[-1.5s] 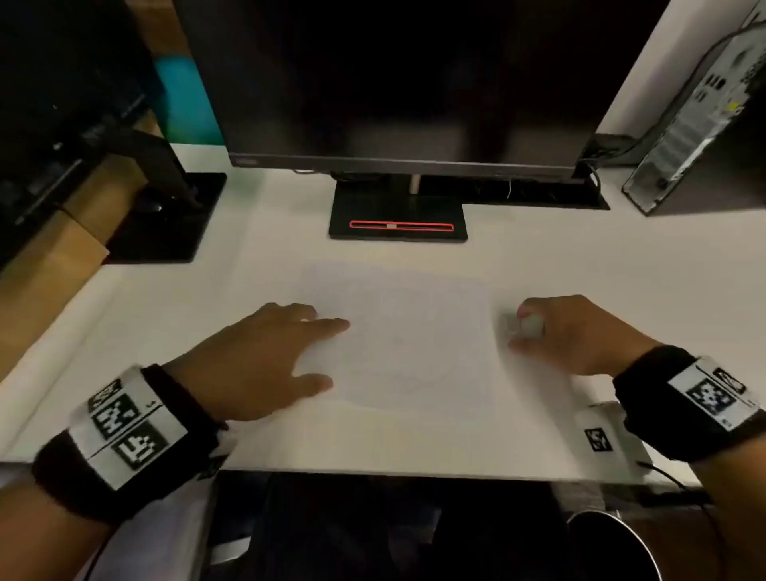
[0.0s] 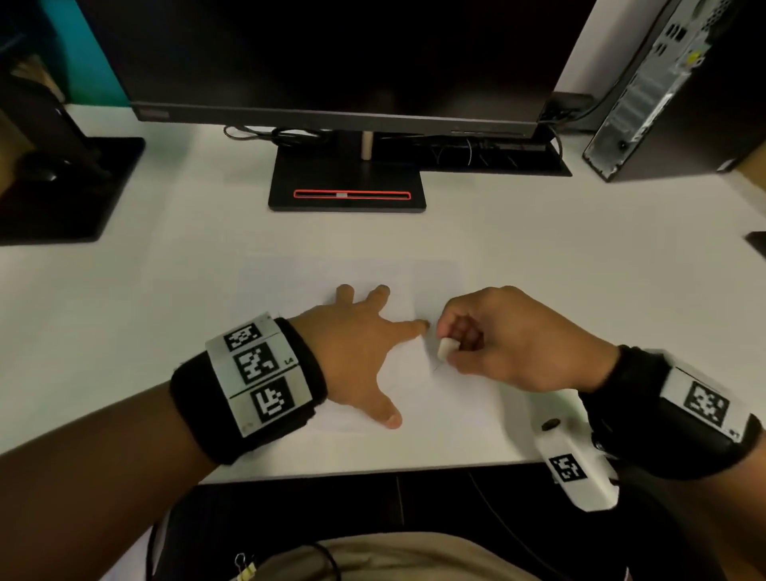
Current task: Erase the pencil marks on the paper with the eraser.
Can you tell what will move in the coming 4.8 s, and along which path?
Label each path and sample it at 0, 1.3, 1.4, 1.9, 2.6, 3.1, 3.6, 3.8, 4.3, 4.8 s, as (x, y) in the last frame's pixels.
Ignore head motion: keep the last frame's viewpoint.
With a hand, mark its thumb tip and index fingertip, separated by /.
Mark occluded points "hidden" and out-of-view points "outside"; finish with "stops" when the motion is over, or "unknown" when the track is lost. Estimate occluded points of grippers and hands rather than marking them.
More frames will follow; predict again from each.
small white eraser: (448, 349) (439, 370) (446, 349) (441, 375) (445, 345) (439, 355) (440, 368) (430, 384) (433, 383) (438, 375)
left hand: (399, 425)/(425, 318) (401, 426)/(413, 312) (401, 424)/(413, 311) (400, 427)/(412, 312) (399, 429)/(412, 314) (398, 430)/(412, 314) stops
right hand: (447, 356)/(441, 350) (435, 377)/(436, 375) (442, 354)/(451, 352) (438, 380)/(459, 376) (437, 351)/(463, 348) (437, 352)/(458, 361) (437, 360)/(463, 365) (429, 373)/(456, 377) (430, 376)/(457, 380) (432, 369)/(462, 373)

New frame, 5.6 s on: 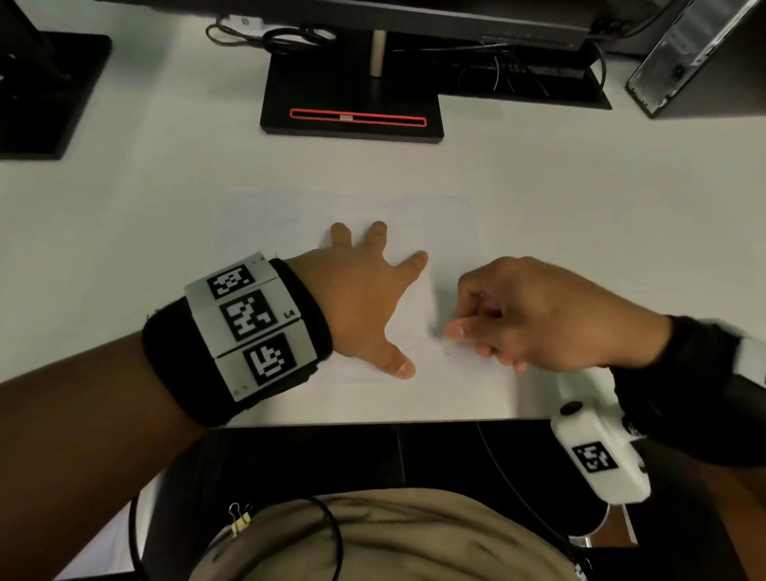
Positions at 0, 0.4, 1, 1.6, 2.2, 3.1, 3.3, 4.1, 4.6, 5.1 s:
small white eraser: (450, 335) (441, 355) (458, 314) (459, 314) (443, 315) (443, 305) (448, 289) (431, 301) (445, 258) (435, 260)
left hand: (408, 372)/(420, 251) (408, 373)/(420, 252) (408, 373)/(420, 251) (410, 370)/(424, 250) (410, 372)/(423, 251) (410, 371)/(422, 250) (408, 371)/(423, 251) (405, 374)/(410, 236) (408, 371)/(393, 240) (407, 372)/(392, 242)
right hand: (443, 329)/(474, 334) (436, 347)/(467, 352) (455, 314)/(469, 314) (453, 321)/(472, 327) (438, 314)/(465, 320) (438, 304)/(469, 311) (447, 284)/(476, 289) (430, 297)/(460, 300) (438, 259)/(475, 258) (430, 260)/(472, 257)

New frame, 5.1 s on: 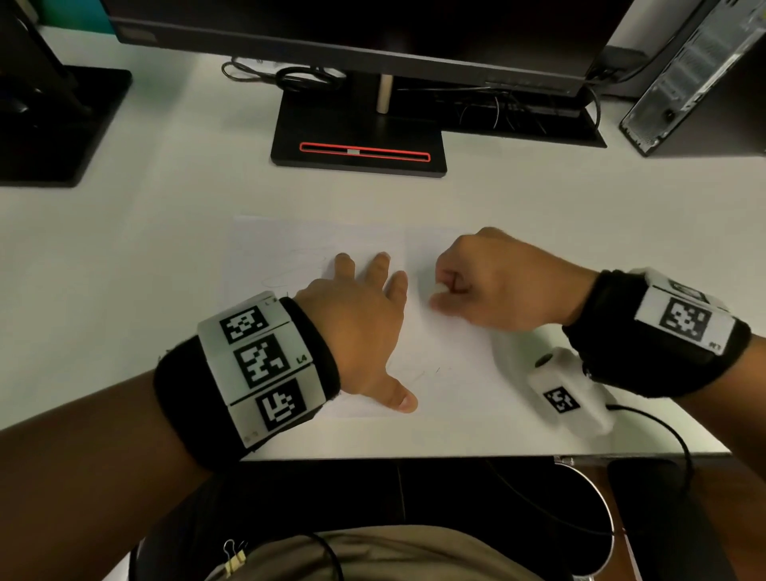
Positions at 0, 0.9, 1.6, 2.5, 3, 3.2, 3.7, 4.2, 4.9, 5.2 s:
small white eraser: (439, 292) (453, 294) (437, 298) (432, 287) (421, 283) (427, 270) (426, 254) (423, 248) (422, 266) (429, 254)
right hand: (434, 292)/(476, 291) (448, 290)/(498, 297) (434, 295)/(487, 302) (429, 282)/(480, 294) (421, 275)/(467, 289) (427, 261)/(469, 278) (428, 248)/(462, 268) (421, 244)/(456, 263) (421, 259)/(459, 269) (427, 254)/(463, 267)

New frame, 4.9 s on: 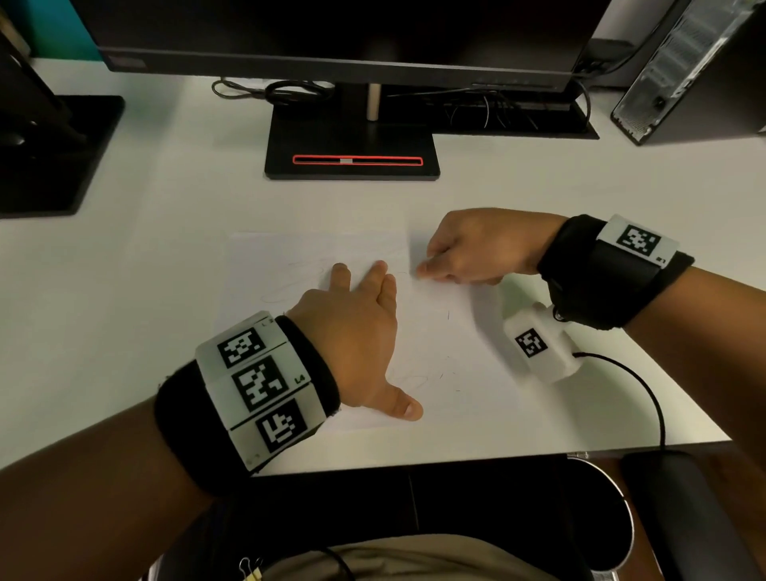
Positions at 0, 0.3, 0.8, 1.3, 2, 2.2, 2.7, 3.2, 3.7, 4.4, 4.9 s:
small white eraser: (421, 271) (427, 259) (433, 271) (410, 300) (409, 256) (405, 284) (410, 285) (410, 301) (410, 321) (429, 304) (433, 349)
right hand: (420, 264)/(458, 272) (425, 259)/(461, 270) (431, 268)/(467, 278) (408, 292)/(455, 296) (402, 256)/(445, 264) (400, 286)/(444, 286) (400, 288)/(447, 295) (400, 300)/(449, 303) (404, 322)/(449, 320) (421, 308)/(464, 309) (423, 348)/(464, 347)

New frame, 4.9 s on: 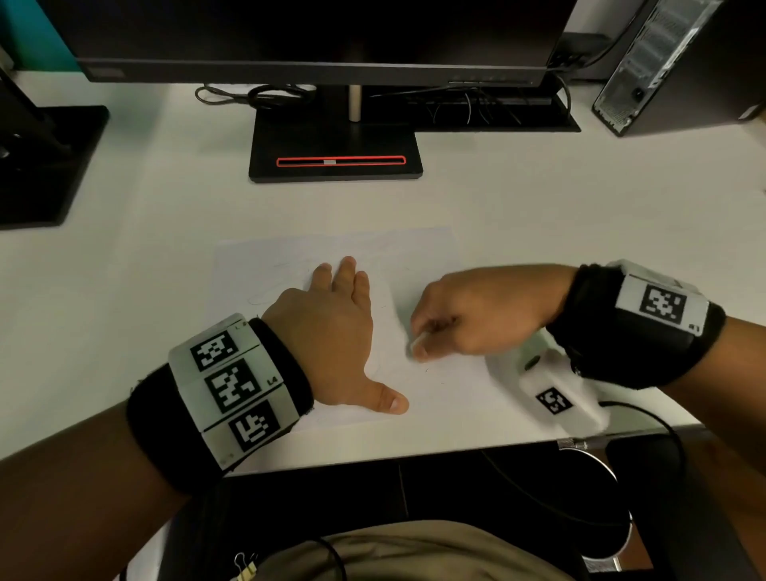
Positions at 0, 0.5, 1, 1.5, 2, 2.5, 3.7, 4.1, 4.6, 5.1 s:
small white eraser: (418, 344) (418, 353) (432, 317) (443, 308) (425, 349) (411, 352) (400, 348) (429, 345) (422, 340) (442, 337)
left hand: (406, 407)/(359, 270) (407, 405)/(359, 270) (407, 406)/(390, 281) (397, 419)/(389, 279) (400, 415)/(391, 276) (400, 414)/(390, 277) (398, 416)/(389, 278) (397, 420)/(387, 279) (370, 409)/(358, 271) (346, 390)/(353, 256)
right hand: (408, 343)/(448, 340) (412, 351)/(452, 349) (422, 324)/(458, 329) (433, 316)/(474, 319) (415, 350)/(449, 351) (404, 353)/(437, 358) (394, 348)/(428, 355) (420, 351)/(458, 351) (418, 329)/(418, 360) (441, 327)/(425, 349)

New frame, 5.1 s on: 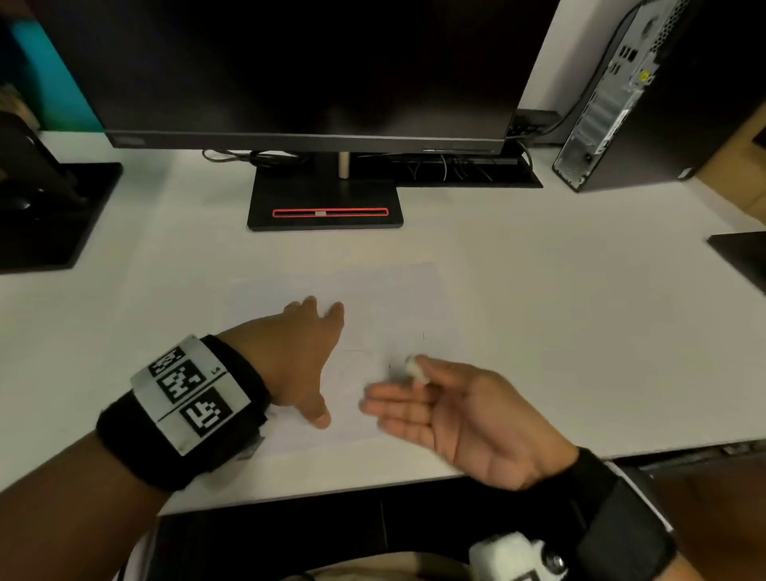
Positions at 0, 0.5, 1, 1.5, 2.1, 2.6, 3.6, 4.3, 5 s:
small white eraser: (416, 370) (426, 318) (430, 301) (484, 282) (454, 397) (460, 386) (413, 431) (429, 398) (415, 402)
white paper sheet with pencil marks: (341, 353) (345, 353) (355, 365) (350, 365) (354, 367) (352, 367) (347, 367) (343, 365) (340, 368)
left hand: (329, 422)/(339, 297) (328, 425)/(326, 294) (332, 444)/(323, 307) (333, 445)/(329, 309) (332, 465)/(378, 337) (331, 468)/(377, 337) (337, 466)/(373, 333) stops
right hand: (416, 360)/(402, 382) (425, 311)/(421, 330) (430, 294)/(417, 312) (483, 280)/(477, 295) (453, 394)/(489, 424) (455, 385)/(487, 414) (410, 421)/(449, 455) (421, 394)/(454, 434) (413, 392)/(447, 426)

